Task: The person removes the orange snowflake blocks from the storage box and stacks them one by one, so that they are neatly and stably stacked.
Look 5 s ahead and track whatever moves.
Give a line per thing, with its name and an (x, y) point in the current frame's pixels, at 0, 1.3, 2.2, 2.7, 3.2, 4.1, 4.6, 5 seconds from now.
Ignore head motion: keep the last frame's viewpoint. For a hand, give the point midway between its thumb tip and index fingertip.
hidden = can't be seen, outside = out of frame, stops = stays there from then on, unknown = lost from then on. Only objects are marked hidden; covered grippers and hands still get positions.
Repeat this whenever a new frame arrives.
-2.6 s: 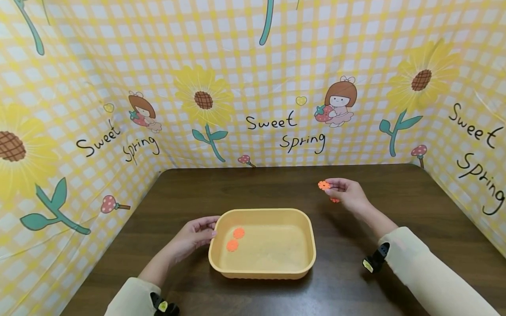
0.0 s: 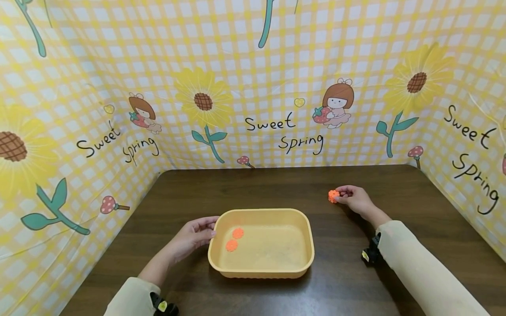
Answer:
right hand: (325, 194) (329, 188) (301, 187) (279, 196) (254, 209) (226, 238) (224, 243) (222, 246)

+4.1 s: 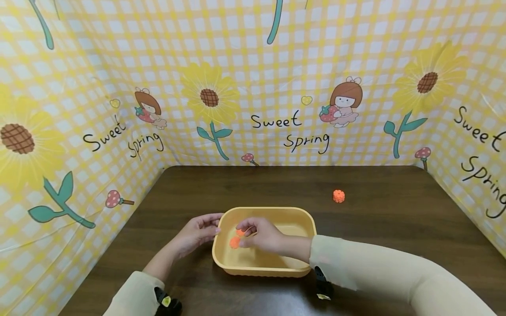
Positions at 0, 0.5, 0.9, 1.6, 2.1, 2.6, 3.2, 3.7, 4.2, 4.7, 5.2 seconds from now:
orange snowflake block: (235, 242) (235, 242) (235, 242) (236, 243) (234, 246) (235, 248) (235, 248) (236, 246) (242, 239) (256, 224) (271, 210)
right hand: (230, 235) (228, 240) (226, 242) (227, 245) (225, 248) (225, 249) (225, 249) (226, 248) (231, 238) (247, 222) (262, 208)

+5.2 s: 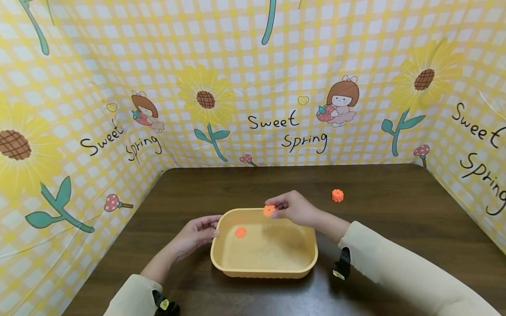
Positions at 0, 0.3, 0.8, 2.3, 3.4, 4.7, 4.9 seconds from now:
orange snowflake block: (270, 211) (278, 202) (303, 189) (340, 187) (338, 192) stops
right hand: (260, 209) (269, 202) (293, 190) (330, 186) stops

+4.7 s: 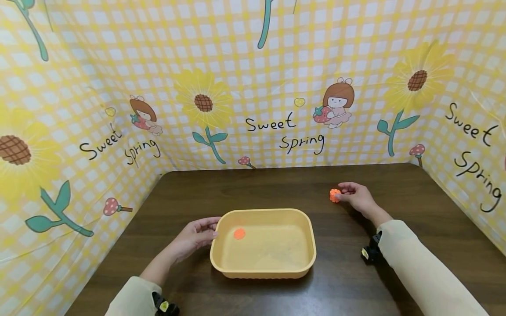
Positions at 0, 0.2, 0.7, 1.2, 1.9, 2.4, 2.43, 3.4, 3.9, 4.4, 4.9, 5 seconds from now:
orange snowflake block: (240, 233) (240, 233) (240, 233) (240, 233) (240, 233) (240, 233) (240, 233) (240, 233) (240, 239) (240, 242) stops
right hand: (327, 191) (328, 190) (316, 184) (290, 185) (254, 204) (236, 228) (235, 229) (231, 235) (231, 241) (230, 243) stops

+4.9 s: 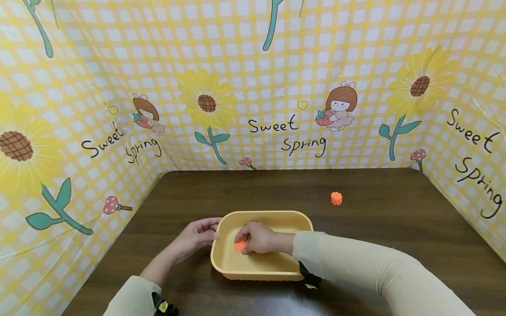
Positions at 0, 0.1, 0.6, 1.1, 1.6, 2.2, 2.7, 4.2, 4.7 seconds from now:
orange snowflake block: (240, 246) (240, 247) (240, 247) (243, 244) (242, 244) (244, 242) (248, 231) (294, 194) (318, 187)
right hand: (232, 247) (232, 247) (232, 247) (234, 245) (233, 245) (235, 238) (239, 226) (285, 194) (308, 187)

